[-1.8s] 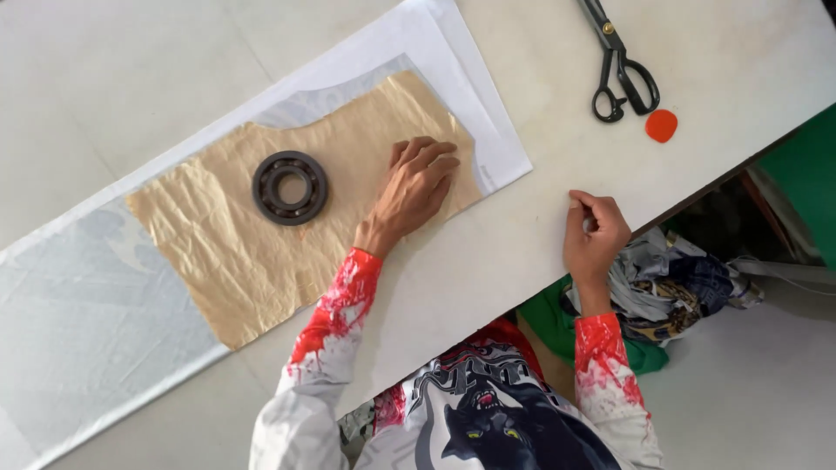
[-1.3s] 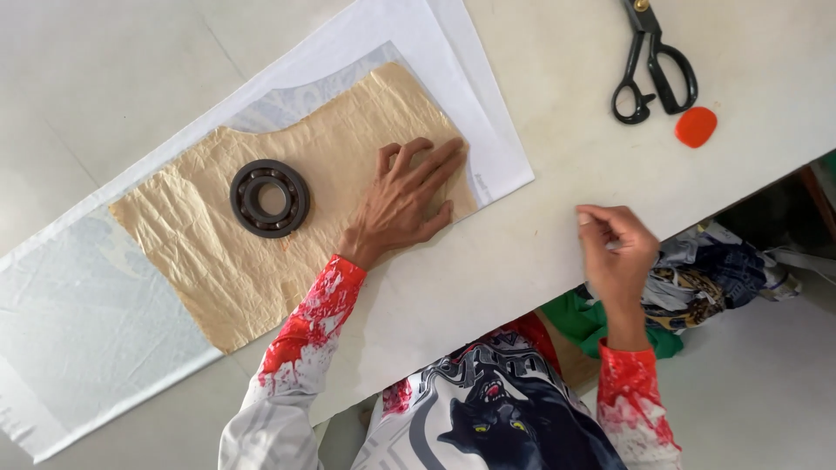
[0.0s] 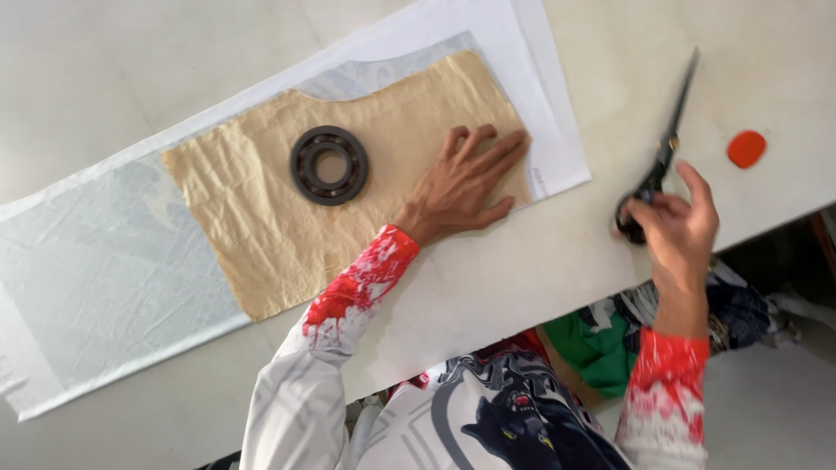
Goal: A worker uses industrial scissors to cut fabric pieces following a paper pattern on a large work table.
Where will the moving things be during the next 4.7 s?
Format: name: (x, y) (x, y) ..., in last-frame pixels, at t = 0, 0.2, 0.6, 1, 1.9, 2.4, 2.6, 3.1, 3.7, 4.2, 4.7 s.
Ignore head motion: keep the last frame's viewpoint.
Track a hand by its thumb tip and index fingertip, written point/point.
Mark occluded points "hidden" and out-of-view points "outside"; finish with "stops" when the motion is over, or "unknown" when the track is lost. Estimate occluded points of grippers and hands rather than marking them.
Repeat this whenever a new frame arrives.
black tailor's scissors: (666, 154) (639, 223) (577, 308) (549, 293) (556, 272) (560, 275) (557, 264) (549, 264) (534, 252) (522, 247) (519, 238)
right hand: (631, 202)/(678, 163) (628, 264)/(646, 229) (560, 363)/(588, 319) (555, 356)/(555, 311) (557, 337)/(565, 289) (564, 343)/(570, 293) (561, 330)/(564, 283) (547, 333)/(561, 285) (521, 325)/(542, 274) (498, 310)/(525, 270) (495, 303)/(522, 264)

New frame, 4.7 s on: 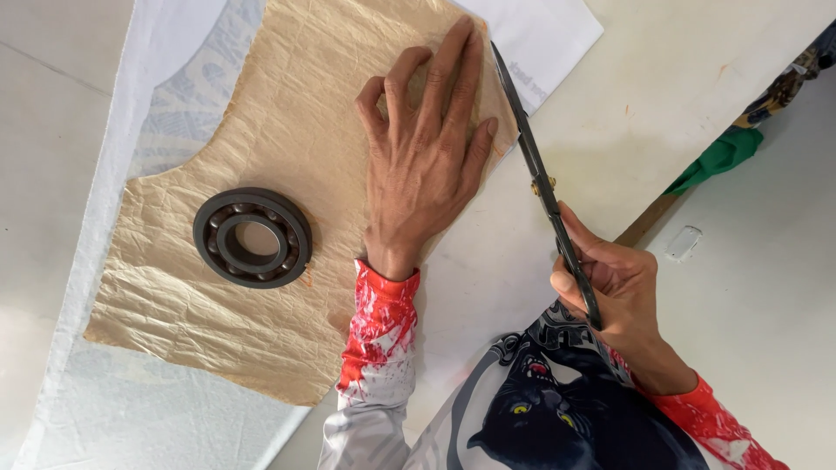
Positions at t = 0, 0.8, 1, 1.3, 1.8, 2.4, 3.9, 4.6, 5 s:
black tailor's scissors: (545, 189) (530, 175) (527, 169) (526, 171) (522, 165) (541, 189) (635, 72) (619, 69) (609, 60)
left hand: (489, 119)/(475, 37) (479, 113)/(478, 38) (477, 112)/(479, 37) (478, 111)/(479, 36) (477, 111)/(478, 36) (478, 129)/(484, 65) (465, 25)/outside (468, 21)/outside (464, 23)/outside
right hand: (552, 275)/(561, 206) (536, 265)/(542, 196) (531, 263)/(540, 193) (527, 265)/(541, 196) (524, 254)/(534, 187) (557, 269)/(556, 207) (727, 126)/(664, 74) (709, 143)/(661, 67) (696, 134)/(644, 65)

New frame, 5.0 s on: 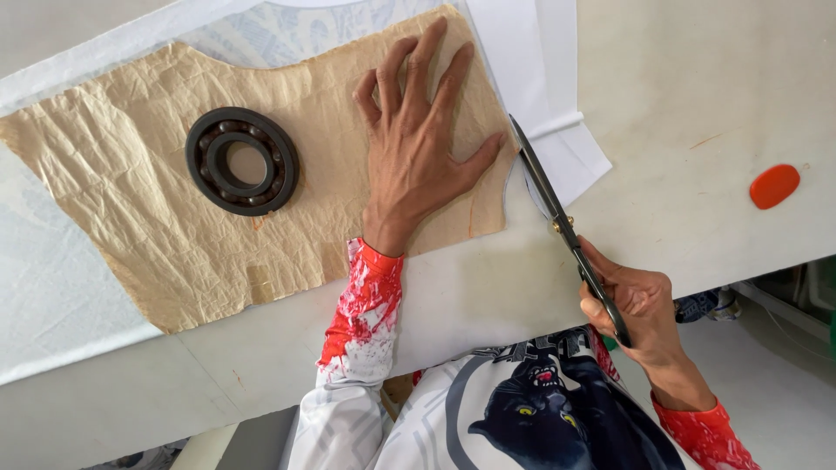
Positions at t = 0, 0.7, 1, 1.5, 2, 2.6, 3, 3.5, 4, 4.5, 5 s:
black tailor's scissors: (564, 226) (557, 205) (553, 200) (544, 183) (537, 164) (527, 147) (524, 134) (519, 127) (512, 115) (618, 258) (671, 189)
left hand: (499, 137)/(467, 53) (474, 118)/(466, 49) (470, 114)/(463, 47) (471, 113)/(462, 47) (474, 110)/(462, 48) (477, 112)/(465, 45) (476, 111)/(462, 35) (476, 112)/(457, 32) (473, 114)/(454, 32) (467, 113)/(463, 50) (474, 108)/(468, 46)
right hand: (583, 308)/(580, 245) (573, 287)/(572, 223) (568, 286)/(573, 219) (558, 268)/(565, 202) (553, 252)/(558, 184) (537, 233)/(546, 166) (535, 220)/(539, 156) (530, 211)/(532, 148) (523, 202)/(527, 138) (657, 329)/(648, 272) (696, 267)/(698, 207)

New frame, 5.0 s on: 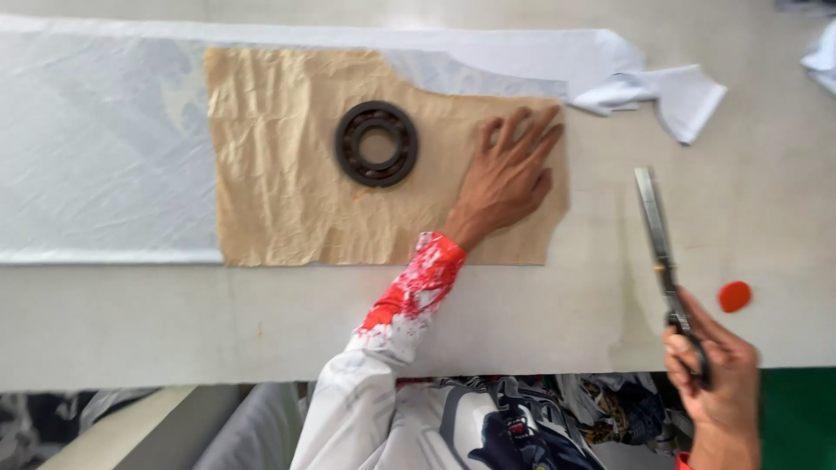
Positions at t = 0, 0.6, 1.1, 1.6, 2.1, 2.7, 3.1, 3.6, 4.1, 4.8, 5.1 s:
black tailor's scissors: (667, 274) (651, 168) (647, 119) (658, 115) (652, 113) (635, 106) (629, 106) (613, 107) (594, 106) (571, 108) (557, 110)
right hand: (681, 337)/(685, 292) (715, 204)/(675, 174) (723, 153)/(675, 118) (742, 140)/(679, 107) (739, 133)/(673, 100) (717, 128)/(655, 93) (707, 130)/(644, 97) (686, 133)/(633, 98) (664, 134)/(614, 99) (639, 140)/(591, 98) (620, 145)/(578, 98)

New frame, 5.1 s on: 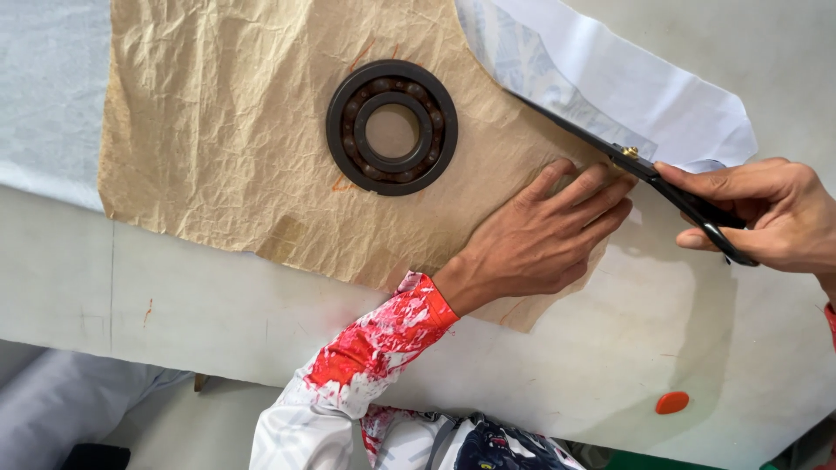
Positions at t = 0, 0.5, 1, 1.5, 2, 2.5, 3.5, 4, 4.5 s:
black tailor's scissors: (634, 163) (617, 164) (609, 166) (591, 179) (586, 179) (571, 173) (530, 167) (513, 166) (503, 166)
left hand: (585, 244)/(623, 202) (591, 230)/(610, 214) (575, 230)/(584, 228) (435, 73)/(444, 38) (436, 73)/(445, 33) (435, 74)/(448, 24) (437, 70)/(449, 25) stops
right hand: (680, 244)/(666, 164) (656, 250)/(647, 170) (643, 257)/(635, 182) (603, 270)/(614, 184) (608, 268)/(613, 192) (593, 262)/(598, 189) (514, 257)/(547, 180) (488, 255)/(532, 184) (475, 254)/(516, 189)

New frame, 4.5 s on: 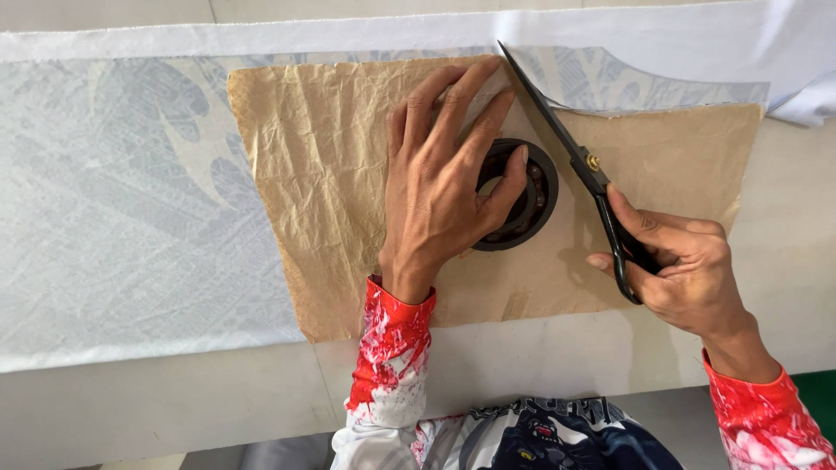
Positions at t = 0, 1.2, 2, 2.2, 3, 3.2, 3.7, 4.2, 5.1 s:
black tailor's scissors: (590, 170) (582, 151) (694, 123) (687, 88) (710, 47) (696, 45) (664, 39) (669, 15) (735, 37)
left hand: (518, 140)/(510, 96) (513, 141)/(504, 104) (512, 150)/(500, 108) (509, 148)/(498, 118) (509, 144)/(495, 125) (508, 146)/(493, 127) (503, 148)/(487, 131) (500, 147)/(485, 136) (509, 147)/(490, 136)
right hand: (594, 259)/(614, 188) (598, 244)/(608, 172) (772, 203)/(737, 125) (792, 155)/(730, 82) (821, 111)/(745, 34) (803, 107)/(733, 30) (773, 105)/(700, 25) (785, 86)/(707, 3) (834, 118)/(792, 26)

